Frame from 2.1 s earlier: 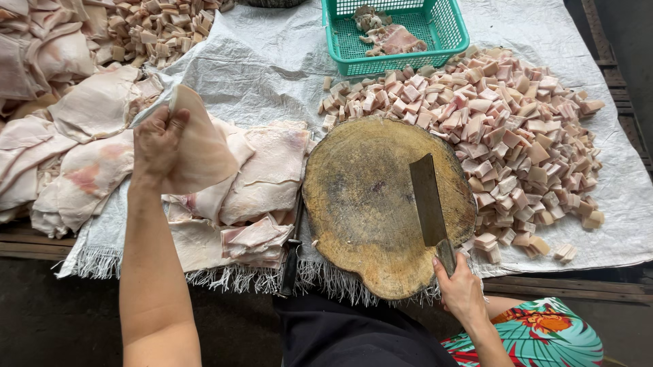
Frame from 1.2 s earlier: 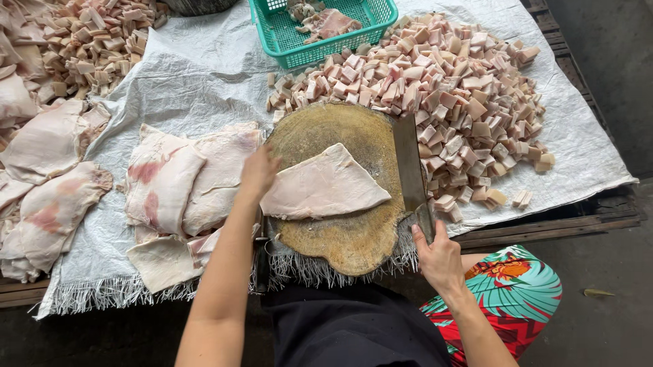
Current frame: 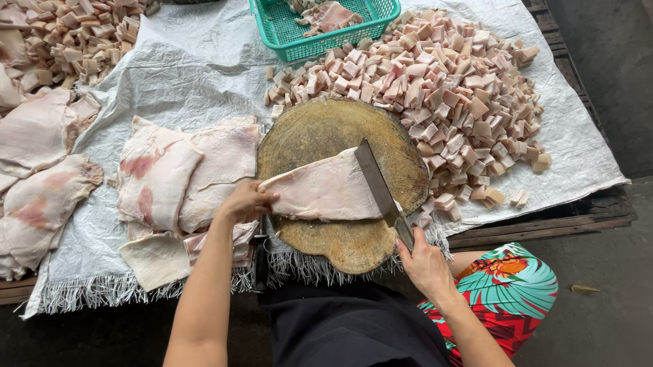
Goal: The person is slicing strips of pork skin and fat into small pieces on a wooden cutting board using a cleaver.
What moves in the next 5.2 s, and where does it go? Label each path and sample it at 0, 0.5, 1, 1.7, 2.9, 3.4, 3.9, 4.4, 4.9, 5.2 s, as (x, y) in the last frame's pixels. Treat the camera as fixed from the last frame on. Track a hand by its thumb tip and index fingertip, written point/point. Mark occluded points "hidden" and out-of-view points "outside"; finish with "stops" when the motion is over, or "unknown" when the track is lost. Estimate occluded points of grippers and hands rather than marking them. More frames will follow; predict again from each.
steel cleaver: (381, 192) (383, 189) (382, 189) (381, 190) (366, 192) (409, 112) (343, 147) (383, 141) (377, 188) (396, 177)
tapered slab of pork skin: (326, 190) (343, 187) (346, 186) (351, 186) (334, 192) (338, 192) (331, 196) (333, 193) stops
left hand: (277, 195)/(273, 197) (329, 208)/(328, 183) (326, 209)/(332, 188) (328, 228)/(343, 204) (342, 171)/(338, 155) (340, 174)/(332, 155) (343, 177)/(337, 160) (322, 187)/(332, 176) (323, 187)/(328, 179) (342, 169)/(341, 159)
right hand: (399, 240)/(413, 228) (396, 241)/(411, 232) (395, 241)/(411, 232) (394, 241)/(409, 232) (383, 240)/(398, 224) (392, 210)/(407, 198) (360, 188)/(372, 183) (404, 207)/(415, 195) (395, 235)/(406, 231) (407, 224)/(420, 220)

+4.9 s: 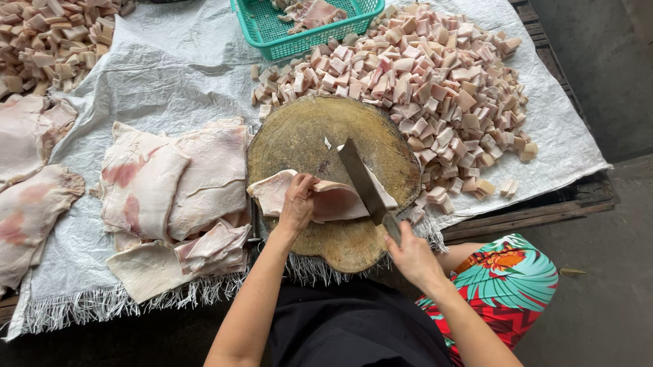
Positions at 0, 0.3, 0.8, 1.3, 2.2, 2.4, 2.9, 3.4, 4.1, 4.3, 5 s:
steel cleaver: (367, 189) (386, 177) (348, 188) (342, 166) (355, 141) (364, 134) (372, 186) (341, 187) (333, 178) (328, 163) (349, 129)
long wide strip of pork skin: hidden (400, 177) (380, 164) stops
left hand: (312, 190)/(318, 181) (331, 171)/(330, 161) (316, 176)/(305, 171) (321, 180)/(313, 166) (313, 193)/(318, 182) (312, 197)/(318, 184) (312, 191)/(317, 182) (310, 181)/(303, 176) (313, 182)/(307, 170) (319, 184)/(312, 168) (301, 203)/(307, 192)
right hand: (387, 236)/(398, 231) (399, 224)/(411, 219) (367, 234)/(378, 223) (360, 217)/(373, 209) (370, 191)/(379, 194) (385, 211)/(397, 202) (390, 235)/(398, 228) (363, 237)/(376, 232) (349, 220)/(364, 216) (348, 206)/(359, 205) (373, 214)/(383, 205)

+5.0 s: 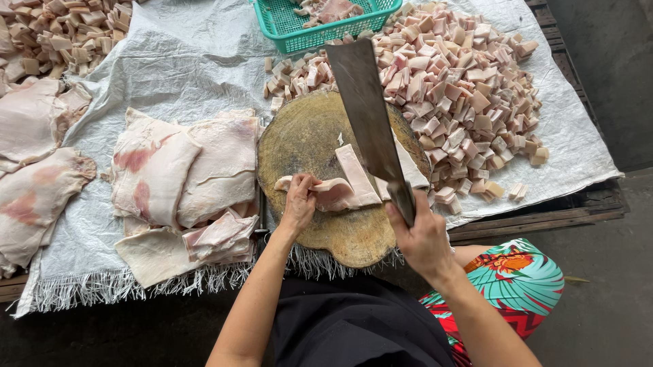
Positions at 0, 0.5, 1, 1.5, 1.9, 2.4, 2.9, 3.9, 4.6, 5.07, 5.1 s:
steel cleaver: (370, 122) (372, 182) (351, 184) (381, 120) (339, 164) (365, 131) (356, 181) (321, 173) (341, 149) (322, 202) (322, 202)
tapered slab of pork skin: (330, 191) (327, 194) (331, 186) (336, 189) (330, 193) (331, 193) (328, 195) (319, 189) (310, 192) (302, 190) (302, 190)
left hand: (313, 195)/(320, 185) (315, 186)/(321, 175) (323, 177)/(316, 166) (325, 185)/(317, 172) (323, 185)/(322, 170) (313, 202)/(321, 186) (310, 196)/(315, 179) (313, 184)/(305, 172) (296, 192)/(296, 180) (290, 180)/(286, 182) (288, 180)/(285, 182)
right hand: (391, 208)/(400, 200) (392, 232)/(400, 232) (371, 231)/(386, 224) (378, 215)/(392, 203) (358, 209)/(372, 206) (386, 198)/(391, 203) (378, 230)/(389, 229) (346, 218)/(358, 214) (363, 208)/(375, 206) (348, 245)/(360, 240) (348, 246)/(359, 241)

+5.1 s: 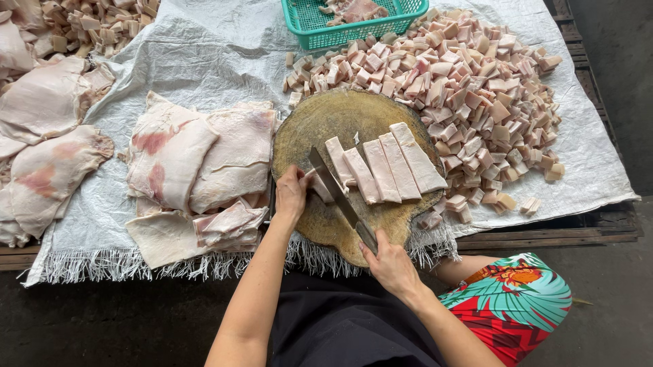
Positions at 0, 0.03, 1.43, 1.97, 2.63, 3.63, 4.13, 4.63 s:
steel cleaver: (339, 197) (338, 197) (309, 155) (341, 171) (409, 198) (447, 181) (356, 188) (422, 171)
tapered slab of pork skin: (317, 185) (317, 185) (312, 196) (323, 187) (335, 177) (340, 182) (311, 189) hidden
long wide strip of pork skin: (417, 159) (417, 159) (417, 159) (417, 159) (417, 159) (417, 159) (350, 178) (325, 168)
strip of pork skin: (400, 166) (400, 166) (400, 166) (400, 166) (400, 166) (400, 166) (342, 181) (316, 186)
strip of pork skin: (382, 171) (382, 171) (382, 171) (382, 171) (382, 171) (382, 171) (329, 184) (303, 193)
short strip of pork skin: (362, 175) (362, 175) (362, 175) (362, 175) (362, 175) (362, 175) (317, 180) hidden
left hand: (306, 173)/(302, 175) (305, 173)/(301, 175) (303, 204)/(300, 209) (308, 205)/(300, 203) (323, 194)/(321, 185) (348, 162)/(332, 145) (305, 165)/(298, 163) (313, 157)/(314, 162)
right hand: (362, 242)/(373, 238) (362, 243)/(373, 239) (343, 231)/(350, 225) (365, 225)/(368, 227) (415, 253)/(425, 244) (452, 218)/(468, 215) (370, 241)/(382, 233) (430, 231)/(440, 227)

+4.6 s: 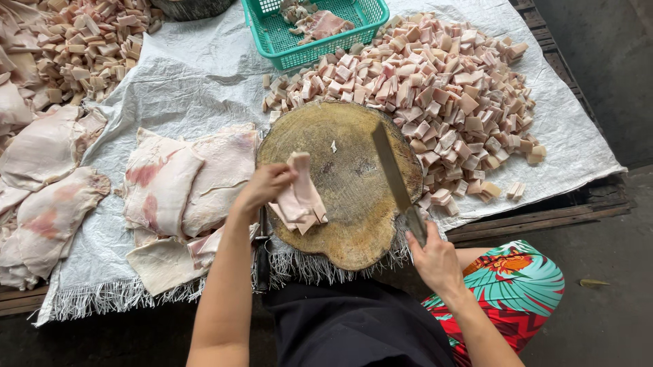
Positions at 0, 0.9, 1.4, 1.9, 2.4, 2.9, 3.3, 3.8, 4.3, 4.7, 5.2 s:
steel cleaver: (395, 178) (410, 186) (414, 187) (413, 189) (400, 156) (379, 160) (373, 137) (398, 149) (379, 182) (398, 170) (393, 156)
long wide strip of pork skin: (304, 186) (313, 175) stops
strip of pork skin: (296, 204) (301, 191) stops
left hand: (292, 177)/(295, 181) (373, 172)/(365, 159) (347, 203)/(349, 185) (356, 177)/(357, 172) (356, 182)/(354, 178) (355, 182)/(351, 179) (358, 182)/(353, 181) (368, 178)/(372, 175) (324, 199)/(329, 188) (361, 206)/(356, 189) (351, 183)/(352, 179)
right hand: (409, 235)/(420, 230) (418, 241)/(431, 238) (421, 241)/(433, 238) (420, 242)/(434, 234) (415, 215)/(425, 213) (393, 207)/(407, 207) (387, 203)/(400, 201) (410, 208)/(419, 203) (398, 227)/(409, 228) (410, 220)/(423, 214) (408, 210)/(417, 205)

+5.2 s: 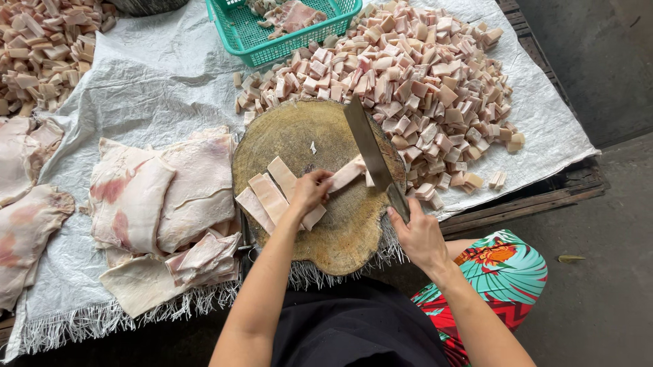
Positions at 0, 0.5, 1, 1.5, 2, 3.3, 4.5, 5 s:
steel cleaver: (371, 153) (358, 159) (351, 165) (342, 159) (357, 172) (380, 180) (348, 141) (352, 120)
long wide strip of pork skin: (292, 189) (292, 189) (292, 189) (292, 189) (299, 190) (355, 194) (329, 190) (329, 189)
left hand: (331, 180)/(332, 175) (330, 178)/(326, 176) (335, 182)/(331, 180) (336, 184)/(333, 180) (279, 160)/(273, 151) (339, 205)/(334, 197) (312, 191)/(309, 189) (314, 191)/(311, 186)
right hand: (390, 209)/(399, 201) (378, 205)/(390, 204) (369, 211)/(381, 209) (364, 212)/(377, 205) (385, 231)/(394, 227) (393, 230)/(407, 223) (368, 206)/(381, 204) (371, 201)/(381, 200)

